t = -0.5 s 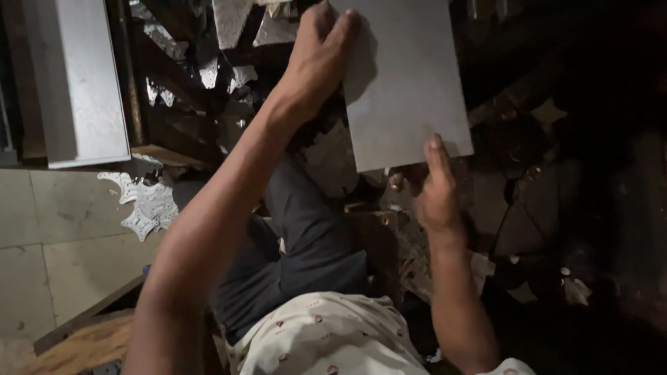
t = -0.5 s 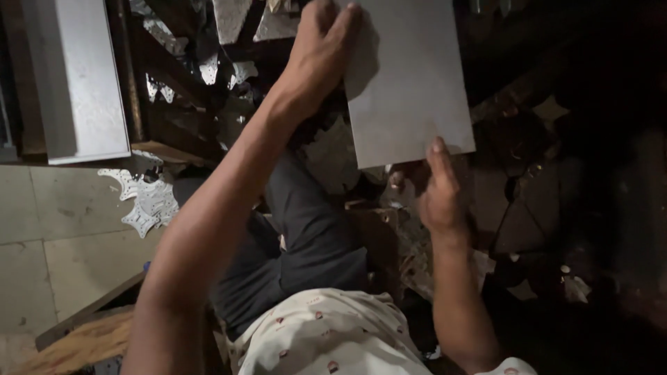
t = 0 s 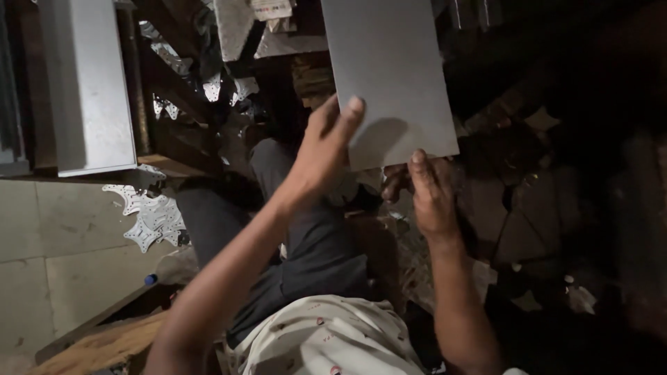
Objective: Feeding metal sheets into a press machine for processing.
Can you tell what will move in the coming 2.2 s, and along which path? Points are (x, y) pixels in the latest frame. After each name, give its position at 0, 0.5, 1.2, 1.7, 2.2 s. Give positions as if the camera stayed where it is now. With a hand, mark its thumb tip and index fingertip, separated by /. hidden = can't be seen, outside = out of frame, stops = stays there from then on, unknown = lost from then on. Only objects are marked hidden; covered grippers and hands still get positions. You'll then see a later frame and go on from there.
grey rectangular metal sheet: (388, 69) (383, 75) (400, 26) (386, 24) (383, 24)
small thin metal hand tool: (390, 185) (391, 203) (356, 212) (327, 245) (333, 253)
left hand: (354, 99)/(356, 90) (362, 118)/(362, 109) (353, 10)/(356, 25) (352, 17)/(347, 22) (350, 41)/(354, 40)
right hand: (423, 154)/(389, 174) (415, 181)/(401, 184) (368, 202)/(359, 212) (324, 229)/(324, 237) (328, 240)/(327, 247)

